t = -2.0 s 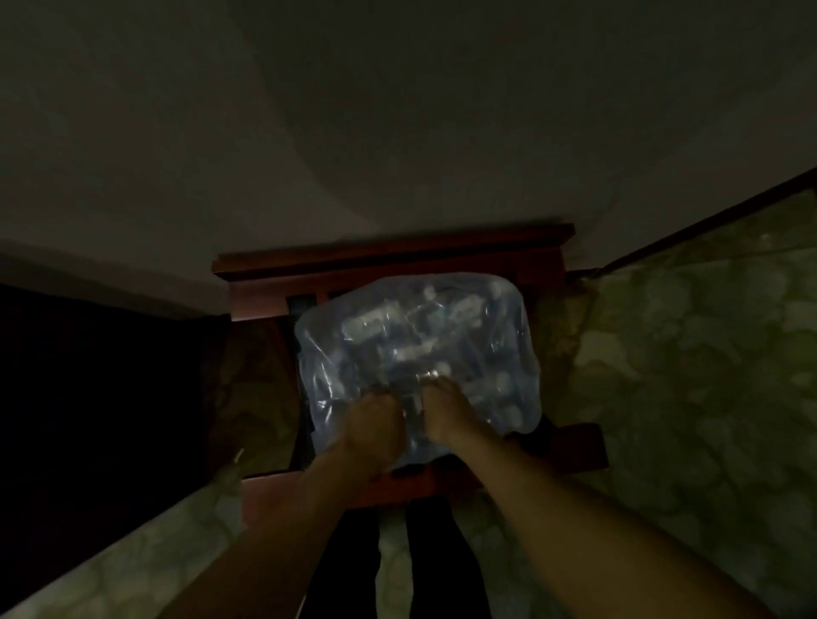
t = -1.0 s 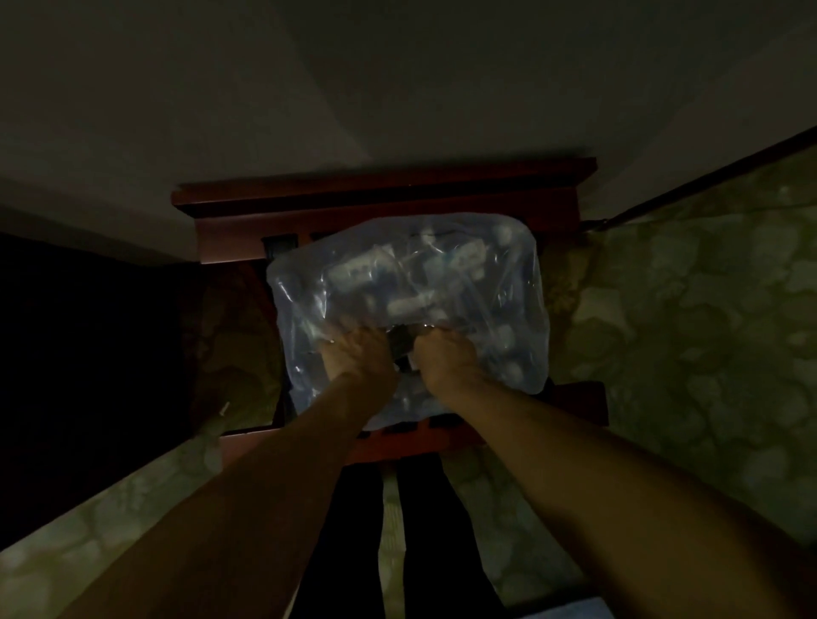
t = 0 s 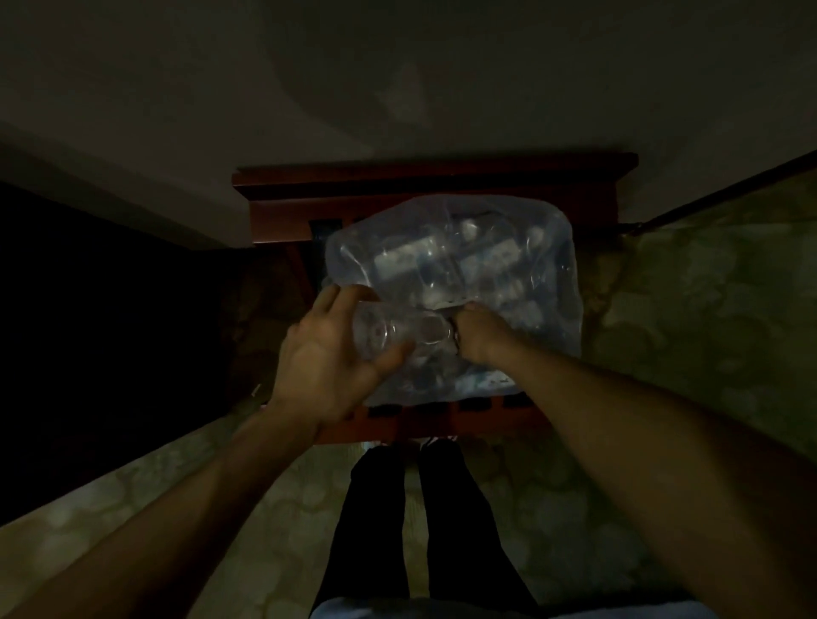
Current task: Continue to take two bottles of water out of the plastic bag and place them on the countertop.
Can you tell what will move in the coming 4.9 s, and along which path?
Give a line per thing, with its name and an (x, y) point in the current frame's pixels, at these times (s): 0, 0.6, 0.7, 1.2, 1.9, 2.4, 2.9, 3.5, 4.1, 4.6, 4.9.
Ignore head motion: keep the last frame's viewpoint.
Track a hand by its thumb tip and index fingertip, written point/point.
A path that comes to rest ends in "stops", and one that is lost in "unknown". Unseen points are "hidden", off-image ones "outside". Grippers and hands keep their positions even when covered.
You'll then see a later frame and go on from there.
clear water bottle with white cap: (398, 331) (369, 329) (366, 332) (330, 336) (376, 217) hidden hidden hidden hidden hidden hidden
clear water bottle with white cap: hidden hidden hidden (452, 347) (537, 228) hidden hidden hidden hidden hidden hidden
clear plastic bag of water bottles: (453, 299) (430, 306) outside stops
left hand: (412, 341)/(376, 295) (347, 307)/(327, 310) (323, 315)/(322, 317) (327, 396)/(346, 366) (387, 410)/(345, 280) unknown
right hand: (453, 337)/(453, 322) (442, 316)/(447, 301) (458, 319)/(453, 300) (456, 352)/(472, 325) outside unknown

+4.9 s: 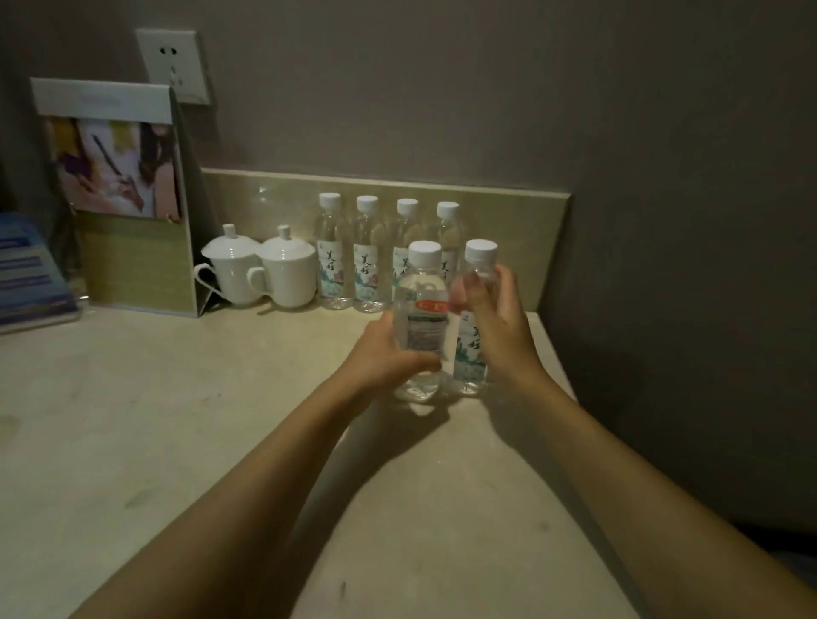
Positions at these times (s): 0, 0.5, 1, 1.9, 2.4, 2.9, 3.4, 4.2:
clear water bottle with white cap: (420, 319) (424, 322) (433, 319) (417, 315) (424, 314) (475, 302) (484, 290) (483, 283)
clear water bottle with white cap: (474, 318) (474, 323) (486, 319) (470, 312) (476, 314) (527, 304) (530, 293) (526, 285)
left hand: (435, 369)/(436, 326) (446, 354)/(423, 320) (475, 338)/(443, 292) (435, 344)/(429, 310) (428, 357)/(419, 335) (482, 334)/(470, 315) (492, 323)/(469, 301) (486, 319)/(466, 303)
right hand: (466, 271)/(470, 265) (449, 358)/(475, 339) (455, 356)/(490, 331) (441, 351)/(475, 323) (454, 361)/(473, 334) (504, 350)/(520, 322) (509, 335)/(523, 313) (506, 325)/(526, 311)

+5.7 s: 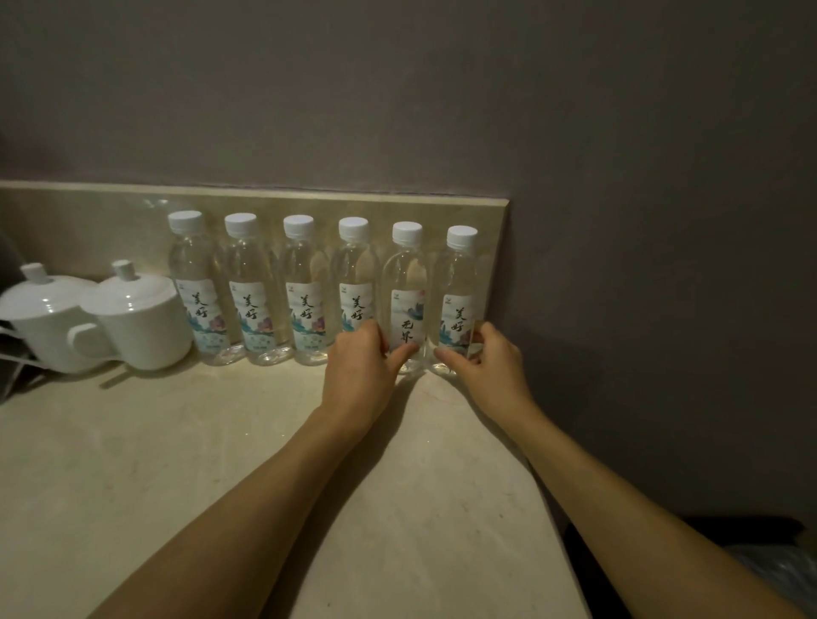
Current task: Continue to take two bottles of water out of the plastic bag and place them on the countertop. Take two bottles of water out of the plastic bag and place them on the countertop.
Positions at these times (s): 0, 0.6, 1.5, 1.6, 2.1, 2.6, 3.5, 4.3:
clear plastic bag of water bottles: (779, 570) (779, 570) (779, 570) (779, 570) (779, 570) (779, 570) (779, 570) outside
left hand: (414, 343)/(392, 348) (412, 335)/(393, 340) (405, 334)/(392, 342) (412, 332)/(403, 340) (636, 376)/(647, 415) outside outside outside
right hand: (438, 349)/(459, 328) (437, 337)/(459, 325) (444, 339)/(465, 329) (444, 341)/(462, 325) (681, 381)/(678, 417) outside outside outside

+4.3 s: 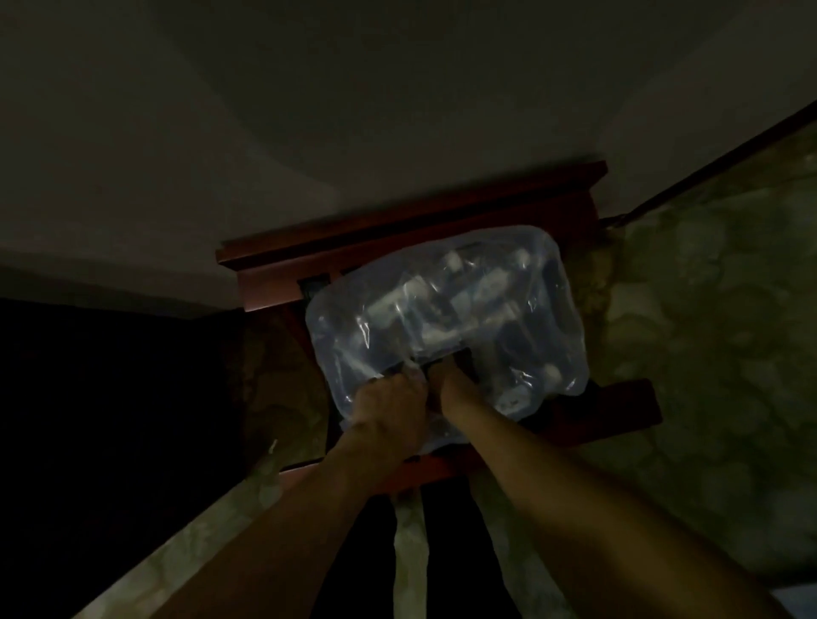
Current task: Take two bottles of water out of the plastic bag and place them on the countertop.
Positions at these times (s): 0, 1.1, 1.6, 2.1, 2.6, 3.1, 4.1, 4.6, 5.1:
clear water bottle with white cap: hidden hidden hidden (464, 385) (447, 393) (359, 443) hidden hidden hidden
clear water bottle with white cap: hidden (463, 412) (467, 421) (495, 429) (523, 415) (526, 422) hidden hidden hidden
clear plastic bag of water bottles: (444, 334) (442, 333) (444, 337) (446, 341) (435, 356) (435, 356) (435, 356) hidden hidden
left hand: (417, 398)/(409, 366) (452, 347)/(439, 344) unknown
right hand: (426, 382)/(430, 394) (446, 400)/(469, 412) (467, 425)/(490, 417) (496, 426)/(516, 431) (550, 407)/(561, 405) (524, 316)/(574, 325) unknown

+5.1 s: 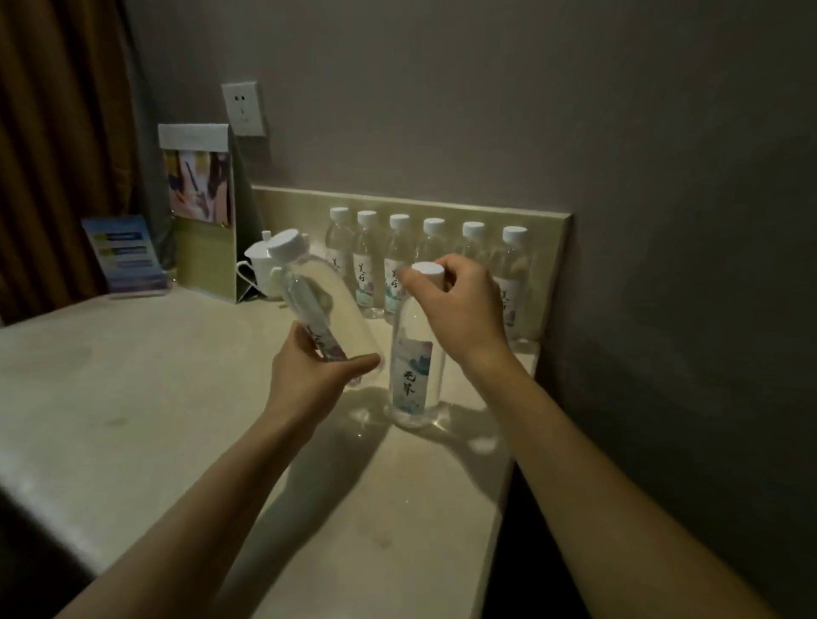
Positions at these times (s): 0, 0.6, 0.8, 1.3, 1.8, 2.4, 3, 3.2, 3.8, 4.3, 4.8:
clear water bottle with white cap: (324, 306) (311, 280) (320, 274) (333, 276) (336, 274) (340, 271) (345, 270) (345, 270) (345, 270) (343, 269) (332, 269)
clear water bottle with white cap: (417, 347) (340, 289) (341, 288) (355, 289) (367, 281) (371, 276) (376, 277) (376, 277) (375, 277) (375, 276) (361, 275)
left hand: (377, 360)/(336, 321) (332, 311)/(310, 290) (341, 304)/(321, 288) (338, 319)/(325, 297) (341, 310)/(327, 299) (342, 306)/(330, 295) (346, 305)/(341, 290) (347, 304)/(340, 291) (347, 306)/(337, 290) (345, 307)/(339, 289) (334, 290)/(325, 299)
right hand: (400, 265)/(419, 289) (335, 227)/(346, 246) (334, 227)/(351, 244) (331, 320)/(369, 313) (344, 316)/(382, 307) (351, 311)/(384, 304) (355, 312)/(391, 304) (353, 312)/(390, 305) (354, 312)/(388, 304) (353, 311)/(385, 306) (358, 305)/(387, 298)

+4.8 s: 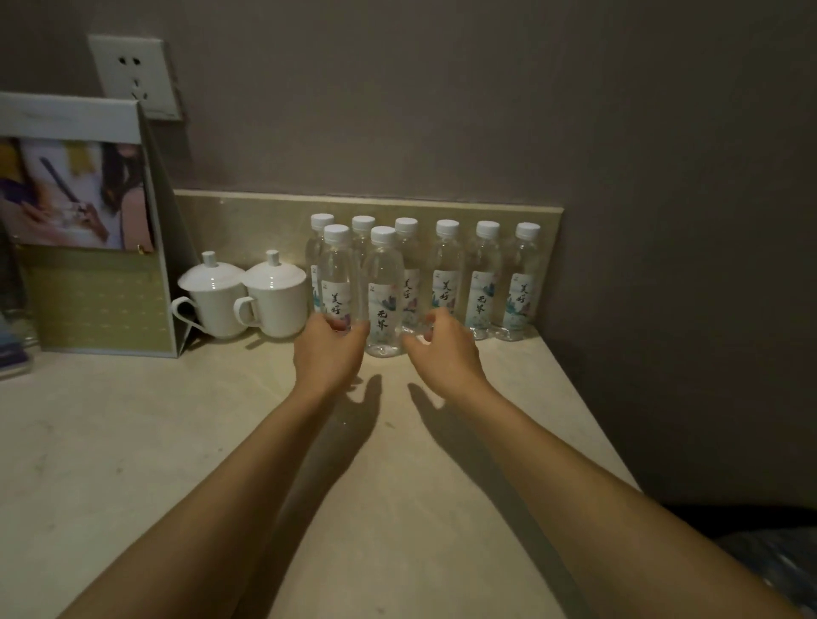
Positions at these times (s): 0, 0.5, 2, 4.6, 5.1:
clear plastic bag of water bottles: (776, 562) (776, 562) (776, 562) hidden outside
left hand: (365, 317)/(350, 329) (758, 392)/(757, 416) outside unknown
right hand: (404, 328)/(424, 314) (807, 410)/(798, 424) outside outside outside

